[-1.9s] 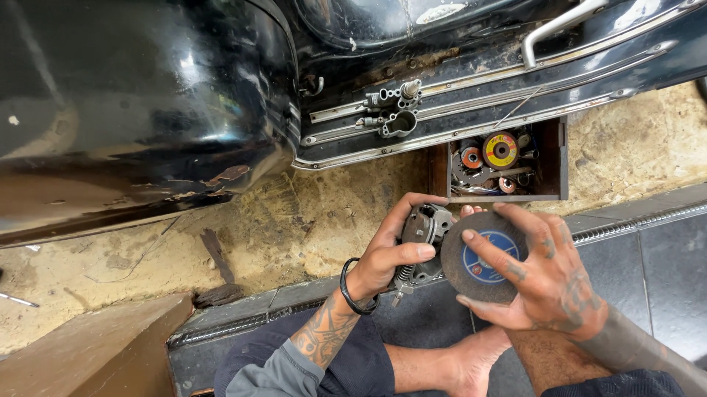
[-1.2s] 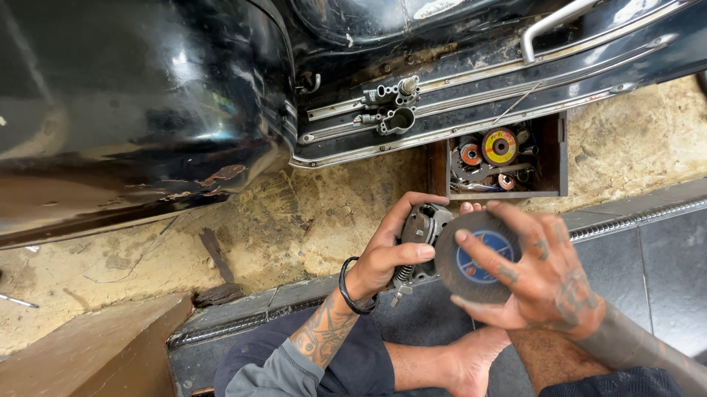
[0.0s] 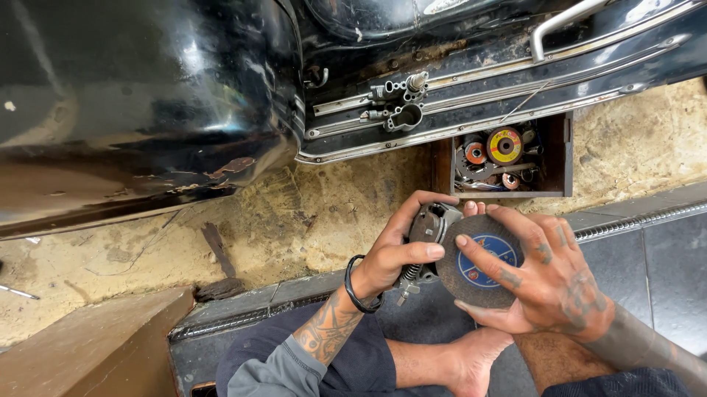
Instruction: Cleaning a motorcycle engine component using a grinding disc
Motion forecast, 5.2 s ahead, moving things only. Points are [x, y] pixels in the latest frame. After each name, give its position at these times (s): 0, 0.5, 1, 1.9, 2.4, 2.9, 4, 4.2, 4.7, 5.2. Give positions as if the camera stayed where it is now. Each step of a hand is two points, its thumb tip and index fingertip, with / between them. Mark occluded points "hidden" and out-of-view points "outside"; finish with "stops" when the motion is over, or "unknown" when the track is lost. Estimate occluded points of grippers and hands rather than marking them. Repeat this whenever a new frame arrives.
grinding disc with blue label: [484, 260] [488, 262] [490, 264] [492, 266] [495, 267] [494, 267] [502, 250] [499, 253] [488, 265] [490, 263]
right hand: [455, 300]/[460, 240] [461, 301]/[467, 241] [463, 303]/[468, 243] [464, 305]/[468, 246] [466, 307]/[471, 246] [465, 302]/[473, 244] [468, 283]/[481, 228] [467, 287]/[480, 231] [462, 307]/[471, 239] [465, 303]/[468, 239]

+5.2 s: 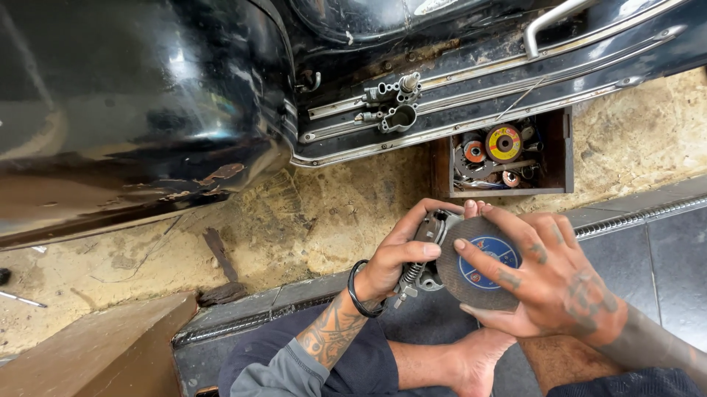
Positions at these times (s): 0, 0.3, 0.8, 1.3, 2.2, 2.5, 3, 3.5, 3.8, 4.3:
grinding disc with blue label: [486, 262] [494, 255] [500, 250] [496, 255] [496, 250] [491, 255] [498, 251] [502, 251] [505, 244] [500, 249]
right hand: [462, 304]/[463, 239] [466, 301]/[465, 238] [469, 296]/[470, 233] [468, 296]/[468, 232] [466, 293]/[469, 231] [463, 295]/[463, 234] [468, 292]/[470, 229] [471, 294]/[475, 232] [473, 293]/[478, 225] [471, 295]/[472, 229]

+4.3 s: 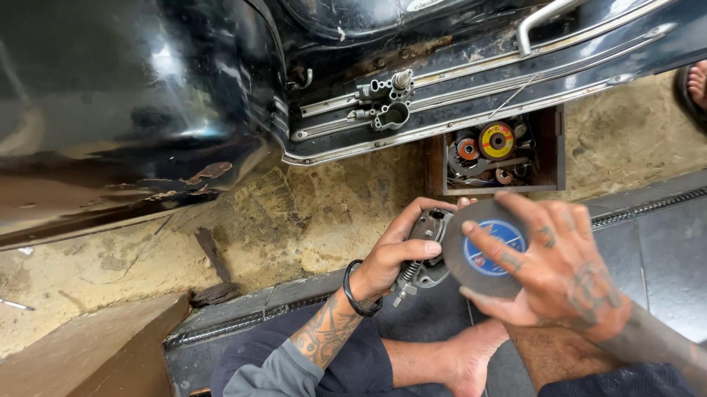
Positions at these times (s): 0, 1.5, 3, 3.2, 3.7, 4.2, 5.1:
gray metal engine part with spring: [425, 245] [415, 239] [413, 232] [414, 232] [410, 232] [405, 227] [392, 226]
grinding disc with blue label: [492, 247] [468, 232] [481, 233] [474, 229] [460, 249] [461, 238] [460, 236]
left hand: [436, 250]/[454, 211] [412, 228]/[432, 197] [407, 223]/[426, 188] [409, 222]/[426, 188] [408, 219]/[422, 189] [400, 216]/[405, 186] [383, 215]/[380, 190]
right hand: [464, 293]/[463, 227] [452, 279]/[451, 226] [464, 276]/[469, 218] [460, 272]/[460, 211] [449, 282]/[456, 205] [446, 282]/[450, 204] [445, 286]/[442, 207]

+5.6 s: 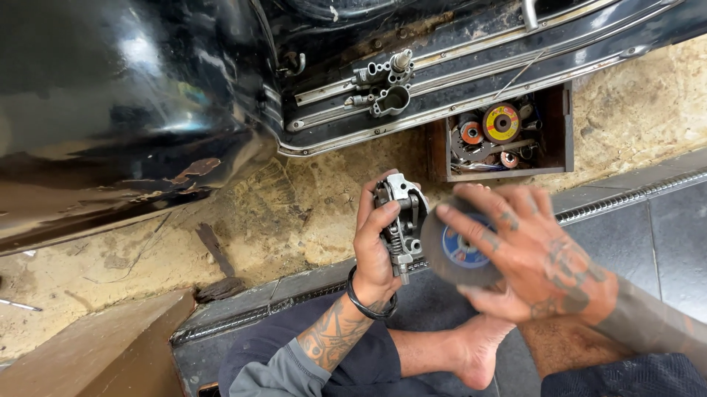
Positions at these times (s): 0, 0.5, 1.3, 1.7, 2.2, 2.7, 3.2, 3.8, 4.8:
grinding disc with blue label: [467, 241] [473, 254] [486, 243] [473, 244] [473, 241] [460, 248] [463, 233] [470, 232] [467, 239]
left hand: [396, 205]/[395, 175] [404, 206]/[404, 177] [402, 205]/[404, 175] [386, 215]/[379, 173] [393, 227]/[384, 178] [396, 235]/[390, 183] [395, 229]/[388, 180] [396, 226]/[388, 179] [398, 224]/[390, 179]
right hand: [464, 288]/[443, 205] [477, 302]/[443, 222] [481, 298]/[452, 212] [455, 299]/[453, 200] [447, 283]/[468, 189] [436, 285]/[443, 207] [437, 272]/[448, 195] [441, 267]/[457, 189] [442, 274]/[455, 191]

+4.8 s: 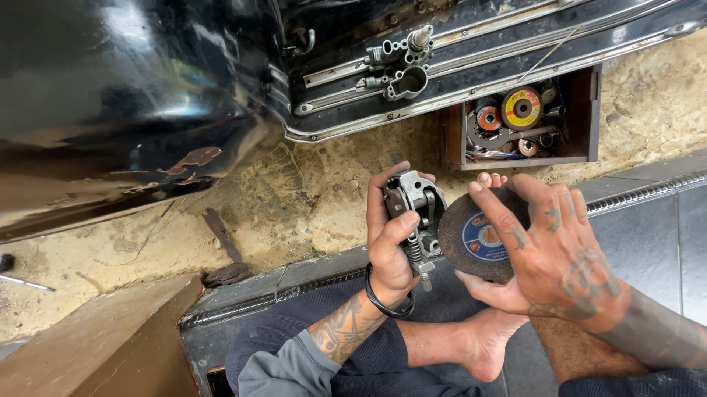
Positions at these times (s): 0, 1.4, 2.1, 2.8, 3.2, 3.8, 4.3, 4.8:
gray metal engine part with spring: [415, 218] [420, 215] [409, 206] [418, 208] [421, 211] [423, 212] [432, 215] [435, 216]
grinding disc with blue label: [486, 235] [492, 227] hidden hidden hidden [481, 235] [496, 217] [496, 232]
left hand: [413, 218]/[405, 169] [422, 214]/[413, 168] [398, 201]/[400, 157] [408, 204]/[408, 159] [412, 205]/[413, 157] [417, 204]/[426, 165] [432, 200]/[448, 171] [439, 204]/[454, 171]

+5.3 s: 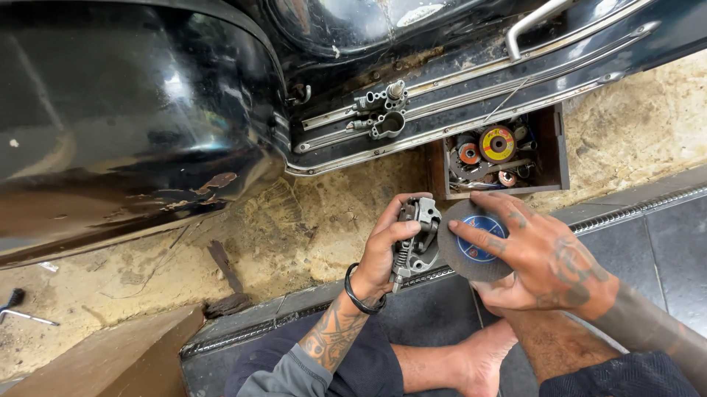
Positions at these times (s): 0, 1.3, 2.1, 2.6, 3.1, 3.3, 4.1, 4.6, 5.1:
grinding disc with blue label: [479, 238] [483, 240] [486, 239] [484, 240] [488, 247] [489, 243] [491, 247] stops
left hand: [417, 226]/[428, 198] [419, 230]/[432, 201] [420, 233]/[434, 202] [425, 237]/[439, 206] stops
right hand: [476, 290]/[449, 229] [486, 282]/[459, 227] [490, 279]/[460, 227] [489, 280]/[458, 225] [491, 286]/[463, 230] [491, 286]/[462, 229] [491, 284]/[464, 231] [488, 286]/[464, 231] [488, 289]/[462, 234]

